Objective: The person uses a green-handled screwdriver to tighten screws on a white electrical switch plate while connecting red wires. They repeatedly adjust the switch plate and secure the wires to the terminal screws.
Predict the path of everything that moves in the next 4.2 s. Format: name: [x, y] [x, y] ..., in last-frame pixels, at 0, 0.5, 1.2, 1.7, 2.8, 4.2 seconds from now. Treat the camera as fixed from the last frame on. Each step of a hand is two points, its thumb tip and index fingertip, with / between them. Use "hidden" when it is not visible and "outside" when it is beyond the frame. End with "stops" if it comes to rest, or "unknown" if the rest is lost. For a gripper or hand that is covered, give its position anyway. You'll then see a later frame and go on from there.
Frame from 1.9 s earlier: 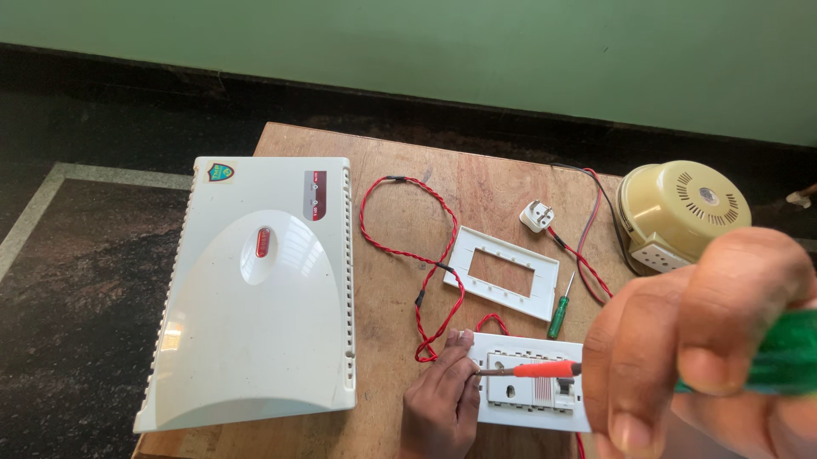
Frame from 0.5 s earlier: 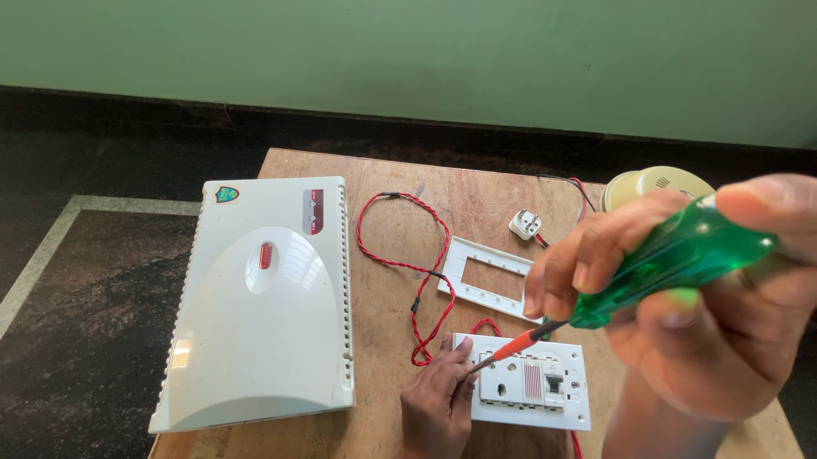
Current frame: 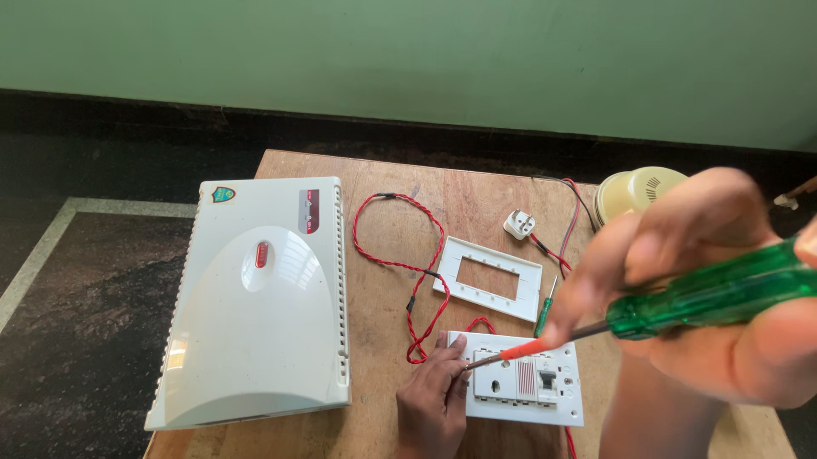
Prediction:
large green-handled screwdriver with orange sleeve: [632, 319] [638, 311] [658, 315] [596, 345] [692, 352] [582, 313]
left hand: [467, 370]/[461, 365] [463, 373]/[462, 351] [535, 374]/[554, 360] [508, 364]/[530, 366] [466, 372]/[462, 363] [460, 369]/[457, 364]
right hand: [777, 312]/[785, 240] [754, 267]/[715, 275] [783, 319]/[765, 252] [735, 379]/[712, 300] [762, 371]/outside [676, 301]/[683, 213]

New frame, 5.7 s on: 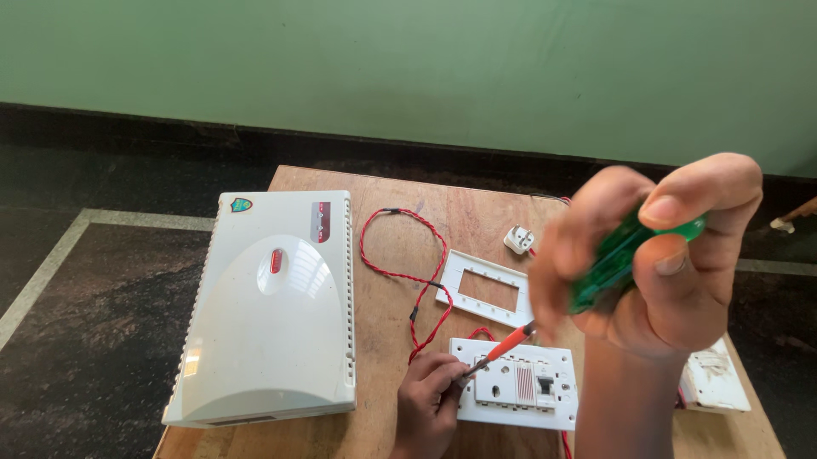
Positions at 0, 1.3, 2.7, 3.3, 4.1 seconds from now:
large green-handled screwdriver with orange sleeve: [585, 293] [555, 304] [652, 380] [593, 365] [590, 353]
left hand: [459, 379]/[463, 369] [458, 376]/[462, 369] [468, 380]/[459, 377] [470, 382]/[459, 374] [465, 416]/[457, 324]
right hand: [661, 253]/[662, 209] [648, 288]/[624, 214] [695, 404]/[713, 396] [597, 435]/[623, 398] [558, 449]/[572, 349]

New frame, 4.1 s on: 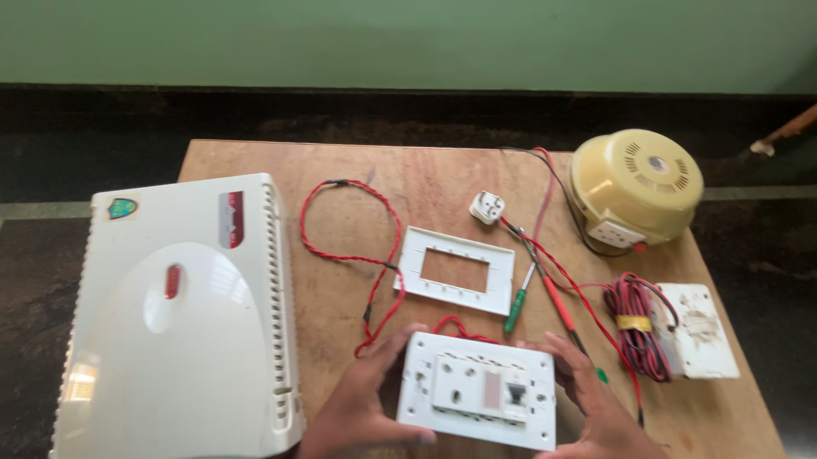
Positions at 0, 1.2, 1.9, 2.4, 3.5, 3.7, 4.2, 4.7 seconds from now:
long metal screw: [420, 377] [414, 381] [469, 418] [467, 433] [444, 417] [444, 410] stops
left hand: [429, 442]/[415, 329] [436, 443]/[409, 325] [433, 419]/[426, 355] [438, 428]/[429, 370] [434, 446]/[431, 357] [432, 445]/[428, 350] outside/[424, 342] outside/[421, 345]
right hand: outside/[549, 339] [532, 456]/[558, 345] [484, 408]/[471, 350] [480, 428]/[472, 359] [478, 405]/[464, 353] [451, 448]/[463, 348] [448, 441]/[472, 369] [450, 417]/[463, 402]

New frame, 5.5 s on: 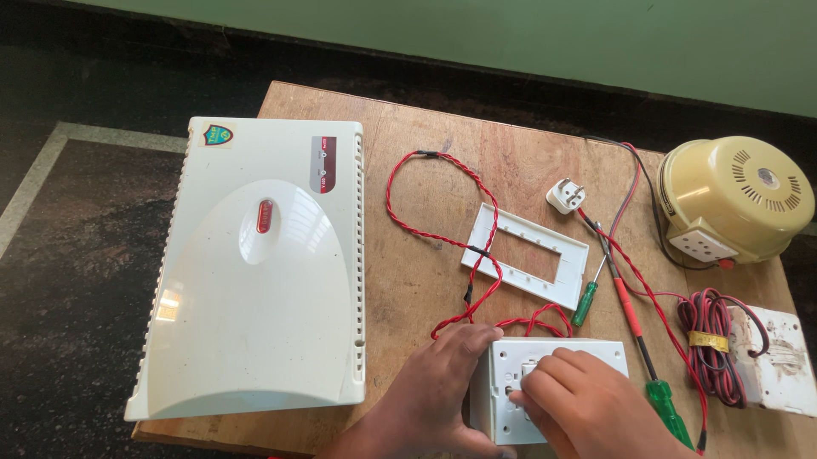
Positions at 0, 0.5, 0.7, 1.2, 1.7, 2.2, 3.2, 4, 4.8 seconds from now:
long metal screw: [513, 394] [558, 354] [576, 339] [617, 302] stops
left hand: [508, 457]/[491, 333] [507, 458]/[494, 333] [505, 453]/[494, 334] [490, 448]/[491, 333] [493, 439]/[496, 330] [484, 398]/[502, 347] [478, 410]/[498, 359] [478, 413]/[489, 372] [480, 409]/[495, 370]
right hand: [521, 407]/[532, 392] [572, 410]/[553, 387] [626, 337]/[626, 324] [563, 388]/[553, 342] [531, 410]/[531, 373] [539, 420]/[539, 396] [530, 436]/[529, 415] [548, 409]/[524, 354] [550, 415]/[524, 355]

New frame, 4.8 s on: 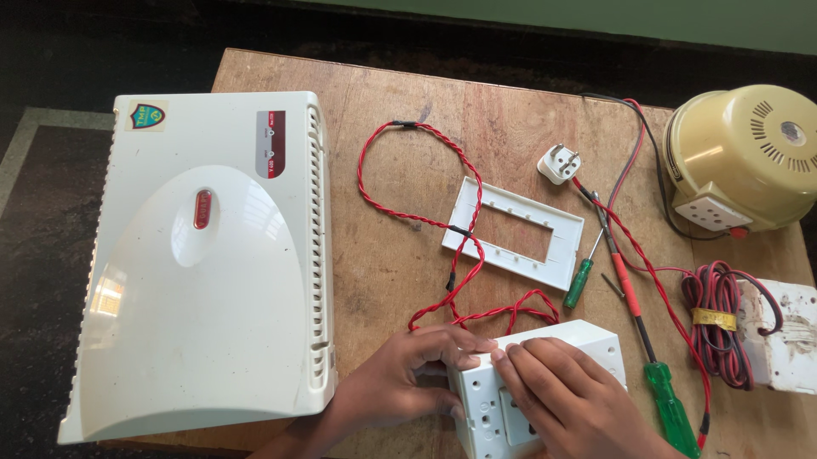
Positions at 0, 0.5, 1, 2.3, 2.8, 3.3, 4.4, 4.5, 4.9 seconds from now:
white switch and socket plate with box: [540, 388] [541, 393] [542, 400] [526, 378] stops
left hand: [458, 410]/[474, 368] [458, 406]/[476, 359] [463, 407]/[482, 359] [470, 450]/[465, 320] [476, 441]/[480, 327] [475, 443]/[480, 321] [470, 440]/[479, 316] [468, 437]/[478, 314] [470, 432]/[475, 314]
right hand: [534, 415]/[504, 352] [529, 413]/[505, 352] [486, 456]/[506, 356] [519, 440]/[541, 321] [535, 410]/[532, 325] [508, 436]/[532, 336] [502, 431]/[522, 331] stops

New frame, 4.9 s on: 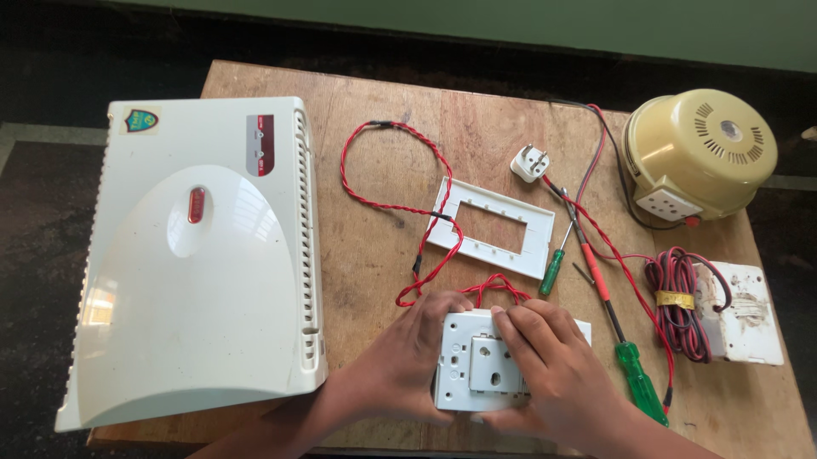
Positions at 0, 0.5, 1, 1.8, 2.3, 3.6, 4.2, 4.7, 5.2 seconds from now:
long metal screw: [583, 274] [583, 274] [583, 274] [583, 274] [583, 274] [583, 274] [583, 274] [595, 262] [450, 344]
left hand: [460, 415]/[461, 300] [458, 414]/[463, 304] [459, 411]/[457, 298] [463, 406]/[416, 320] [448, 406]/[432, 355] [423, 376]/[420, 355] [427, 376]/[422, 352] [436, 374]/[431, 350] [442, 372]/[436, 355]
right hand: [487, 413]/[501, 313] [483, 410]/[501, 320] [484, 416]/[500, 315] [475, 413]/[507, 322] [463, 405]/[497, 307] [457, 408]/[491, 308] [593, 287]/[593, 259] [595, 268]/[601, 258] [474, 360]/[461, 337]

